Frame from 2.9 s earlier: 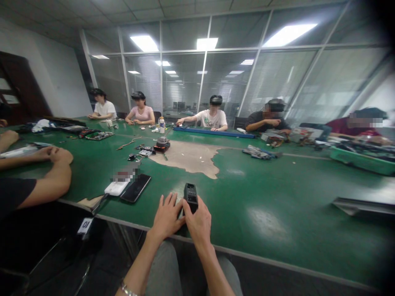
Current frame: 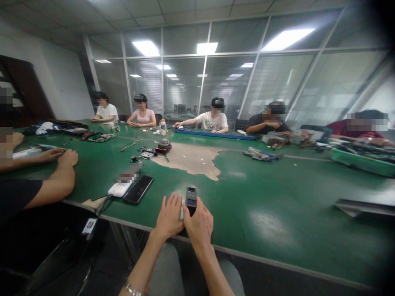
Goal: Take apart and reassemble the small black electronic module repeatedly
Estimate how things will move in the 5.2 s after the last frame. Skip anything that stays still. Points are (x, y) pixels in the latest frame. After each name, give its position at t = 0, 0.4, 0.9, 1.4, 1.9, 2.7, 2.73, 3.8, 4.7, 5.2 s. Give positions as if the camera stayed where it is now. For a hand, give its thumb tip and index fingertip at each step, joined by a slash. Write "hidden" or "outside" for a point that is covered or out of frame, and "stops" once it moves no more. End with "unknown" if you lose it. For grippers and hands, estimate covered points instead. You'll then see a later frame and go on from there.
black plastic module casing: (191, 199) (192, 200) (192, 199) (214, 196) (221, 208) (221, 209) (221, 208) (193, 196) (192, 200) (212, 192)
left hand: (184, 214)/(182, 196) (185, 217)/(184, 198) (186, 215)/(186, 199) (192, 215)/(187, 201) (193, 216)/(187, 201) (192, 216)/(187, 201) (192, 216)/(187, 201) (190, 215)/(187, 202) (186, 218)/(184, 199) (194, 217)/(186, 200)
right hand: (188, 206)/(197, 198) (185, 206)/(198, 200) (187, 204)/(194, 200) (209, 201)/(217, 196) (216, 213)/(230, 207) (216, 216)/(229, 208) (216, 216)/(228, 208) (189, 200)/(193, 199) (188, 206)/(194, 202) (207, 197)/(213, 191)

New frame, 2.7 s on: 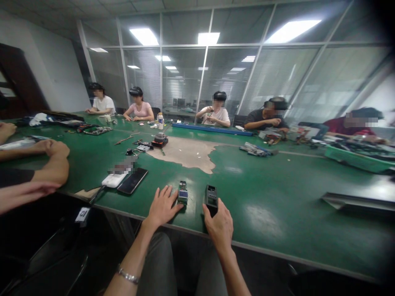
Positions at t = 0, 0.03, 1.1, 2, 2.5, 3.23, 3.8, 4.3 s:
black plastic module casing: (212, 199) (211, 199) (184, 187) (184, 191) (203, 183) (213, 199) stops
right hand: (206, 205)/(219, 198) (206, 205)/(218, 198) (180, 190)/(185, 189) (179, 196)/(186, 192) (197, 188)/(204, 182) (208, 205)/(220, 198) (209, 207)/(220, 198) (209, 205)/(217, 198)

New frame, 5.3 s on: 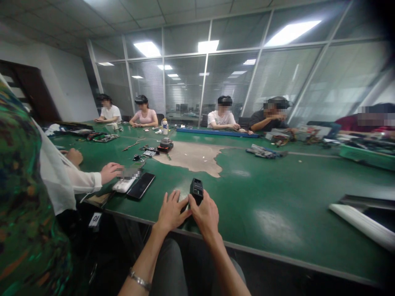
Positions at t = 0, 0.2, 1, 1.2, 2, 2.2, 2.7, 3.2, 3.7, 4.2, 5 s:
black plastic module casing: (196, 191) (194, 192) (195, 195) (195, 196) (217, 201) (219, 203) (219, 203) (216, 198) (195, 190) (193, 195) (195, 191)
right hand: (192, 195)/(197, 195) (190, 196)/(195, 196) (189, 203)/(201, 194) (189, 201)/(196, 194) (212, 207)/(222, 200) (213, 208)/(224, 201) (212, 211)/(230, 201) (212, 204)/(219, 197) (191, 193)/(196, 188) (189, 200)/(194, 196) (191, 196)/(195, 190)

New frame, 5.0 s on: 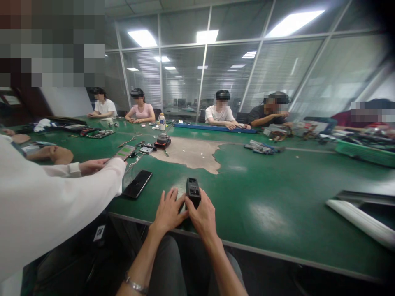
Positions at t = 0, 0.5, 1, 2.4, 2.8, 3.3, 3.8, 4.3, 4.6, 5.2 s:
black plastic module casing: (193, 191) (219, 199) (218, 201) (195, 189) (191, 192) (192, 196) (192, 196) (204, 187) (218, 195) (221, 202)
right hand: (189, 197)/(193, 189) (216, 205)/(223, 196) (213, 210)/(224, 201) (191, 196)/(195, 189) (187, 199)/(193, 195) (187, 206)/(199, 194) (188, 205)/(196, 195) (200, 197)/(208, 187) (215, 203)/(223, 194) (216, 212)/(229, 203)

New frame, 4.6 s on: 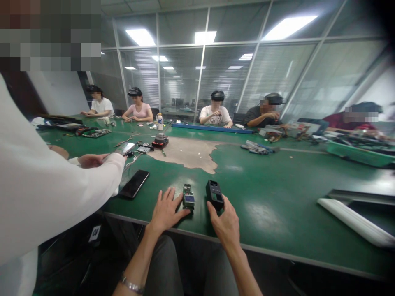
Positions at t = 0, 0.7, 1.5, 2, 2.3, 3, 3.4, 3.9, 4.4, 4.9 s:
black plastic module casing: (215, 194) (217, 202) (217, 200) (193, 189) (191, 189) (189, 196) (189, 197) (190, 194) (208, 190) (219, 201)
right hand: (211, 202)/(219, 194) (213, 211)/(226, 202) (213, 207)/(221, 200) (190, 196)/(195, 187) (188, 195)/(191, 190) (187, 203)/(191, 196) (184, 206)/(197, 192) (186, 201)/(192, 191) (204, 198)/(211, 187) (216, 208)/(225, 200)

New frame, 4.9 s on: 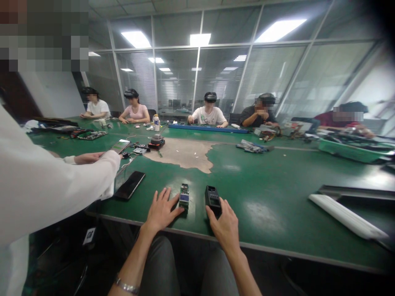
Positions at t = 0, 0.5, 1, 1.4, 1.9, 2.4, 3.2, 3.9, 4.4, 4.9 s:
black plastic module casing: (213, 200) (213, 200) (213, 200) (213, 200) (209, 194) (186, 188) (184, 194) (184, 195) (184, 194) (201, 189)
right hand: (209, 207)/(218, 198) (210, 207)/(226, 198) (223, 206)/(224, 200) (205, 209)/(223, 198) (207, 201)/(214, 196) (180, 194)/(189, 187) (179, 201)/(189, 192) (178, 200)/(186, 192) (178, 198)/(185, 191) (196, 195)/(205, 187)

